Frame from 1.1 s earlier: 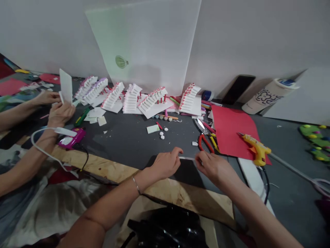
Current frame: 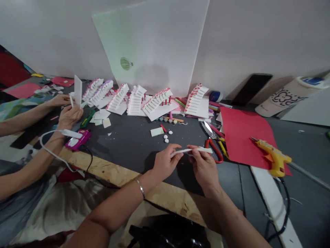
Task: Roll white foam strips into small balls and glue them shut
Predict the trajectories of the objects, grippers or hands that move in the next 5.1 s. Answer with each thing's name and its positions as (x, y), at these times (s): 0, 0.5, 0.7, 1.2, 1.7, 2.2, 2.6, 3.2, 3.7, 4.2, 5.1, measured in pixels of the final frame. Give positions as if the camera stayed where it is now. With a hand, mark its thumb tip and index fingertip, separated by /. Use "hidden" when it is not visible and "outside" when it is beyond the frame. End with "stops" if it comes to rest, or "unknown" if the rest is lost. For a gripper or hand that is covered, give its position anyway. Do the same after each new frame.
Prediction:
white foam strip: (191, 149) (191, 149) (192, 150) (197, 149) (202, 148) (201, 148) (201, 148) (205, 147) (202, 149) (187, 157) (180, 169)
left hand: (182, 154)/(180, 150) (178, 151)/(175, 153) (180, 151)/(174, 153) (179, 150)/(181, 149) (182, 157)/(183, 157) (183, 162)/(181, 162) (182, 162)/(181, 161) (187, 169)/(186, 170) (187, 160)/(186, 151) (170, 162)/(171, 164) (171, 172)/(172, 173)
right hand: (192, 150)/(189, 149) (199, 149)/(196, 149) (198, 149)/(196, 150) (201, 149)/(198, 149) (205, 145)/(201, 146) (205, 144)/(202, 145) (206, 144)/(203, 145) (209, 142)/(205, 143) (207, 144)/(203, 145) (192, 155)/(190, 154) (188, 170)/(186, 172)

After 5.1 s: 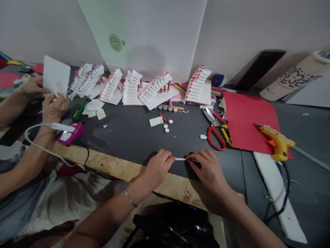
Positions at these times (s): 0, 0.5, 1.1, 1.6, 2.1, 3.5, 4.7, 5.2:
white foam strip: (181, 159) (178, 159) (176, 159) (174, 158) stops
left hand: (173, 162)/(173, 163) (173, 162)/(173, 162) (169, 157)/(167, 160) (170, 158)/(167, 159) (171, 158)/(167, 159) (162, 157)/(164, 159) (166, 152)/(165, 154) (166, 155)/(165, 157)
right hand: (189, 160)/(187, 161) (182, 159)/(181, 161) (183, 157)/(182, 161) (182, 160)/(178, 163) (177, 157)/(177, 161) (177, 157)/(175, 160) (177, 156)/(179, 157) (178, 155)/(179, 159)

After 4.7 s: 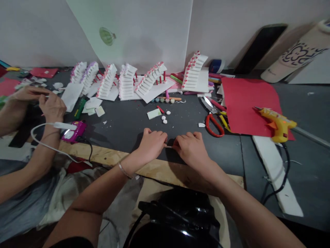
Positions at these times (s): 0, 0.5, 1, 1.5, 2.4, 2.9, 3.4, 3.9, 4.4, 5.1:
white foam strip: (170, 147) (171, 147) (174, 145) (182, 144) (181, 146) (201, 120) (200, 121) (210, 120) (212, 121) (209, 119)
left hand: (164, 143)/(163, 145) (164, 145)/(163, 147) (173, 145)/(174, 141) (173, 142)/(174, 145) (174, 147)/(173, 148) (184, 126)/(184, 129) (190, 132)/(188, 127) (183, 129)/(182, 132) (184, 125)/(180, 129) (183, 133)/(184, 133)
right hand: (176, 145)/(178, 147) (176, 145)/(177, 149) (180, 144)/(180, 150) (184, 146)/(183, 145) (189, 148)/(186, 151) (189, 129)/(188, 127) (190, 124)/(187, 124) (197, 123)/(194, 124) stops

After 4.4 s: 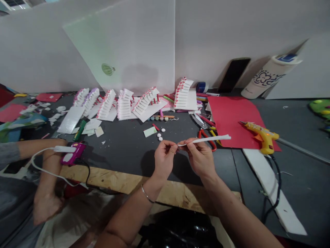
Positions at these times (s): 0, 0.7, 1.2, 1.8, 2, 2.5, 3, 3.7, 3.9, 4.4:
white foam strip: (203, 140) (200, 137) (193, 135) (187, 136) (186, 137) (185, 140) (185, 138) (189, 138) stops
left hand: (178, 145)/(175, 148) (179, 151)/(179, 151) (186, 155)/(183, 156) (180, 149)/(176, 149) (179, 148)/(179, 147) (174, 143)/(173, 143) (175, 144)/(177, 143) (177, 148)/(182, 143) (178, 147)/(180, 145) (176, 146)/(178, 144)
right hand: (187, 143)/(186, 144) (188, 141)/(186, 141) (183, 141)/(184, 145) (177, 146)/(181, 151) (177, 146)/(180, 151) (178, 148)/(176, 149) (178, 147)/(177, 150) (182, 144)/(180, 147) stops

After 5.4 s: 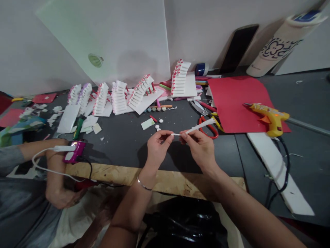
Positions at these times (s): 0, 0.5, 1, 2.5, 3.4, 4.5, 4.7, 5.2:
white foam strip: (194, 129) (189, 137) (190, 134) (192, 135) (194, 132) (195, 133) (195, 137) (190, 137)
left hand: (174, 136)/(172, 135) (172, 135)/(173, 134) (174, 136)/(176, 133) (175, 137)/(176, 134) (179, 140)/(173, 140) (177, 139)/(176, 137) stops
right hand: (182, 134)/(181, 137) (178, 139)/(175, 138) stops

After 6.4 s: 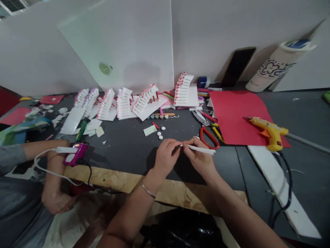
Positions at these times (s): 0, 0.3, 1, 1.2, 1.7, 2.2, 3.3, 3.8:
white foam strip: (198, 149) (195, 146) (195, 143) (197, 143) (193, 143) (197, 143) (192, 140) (180, 141)

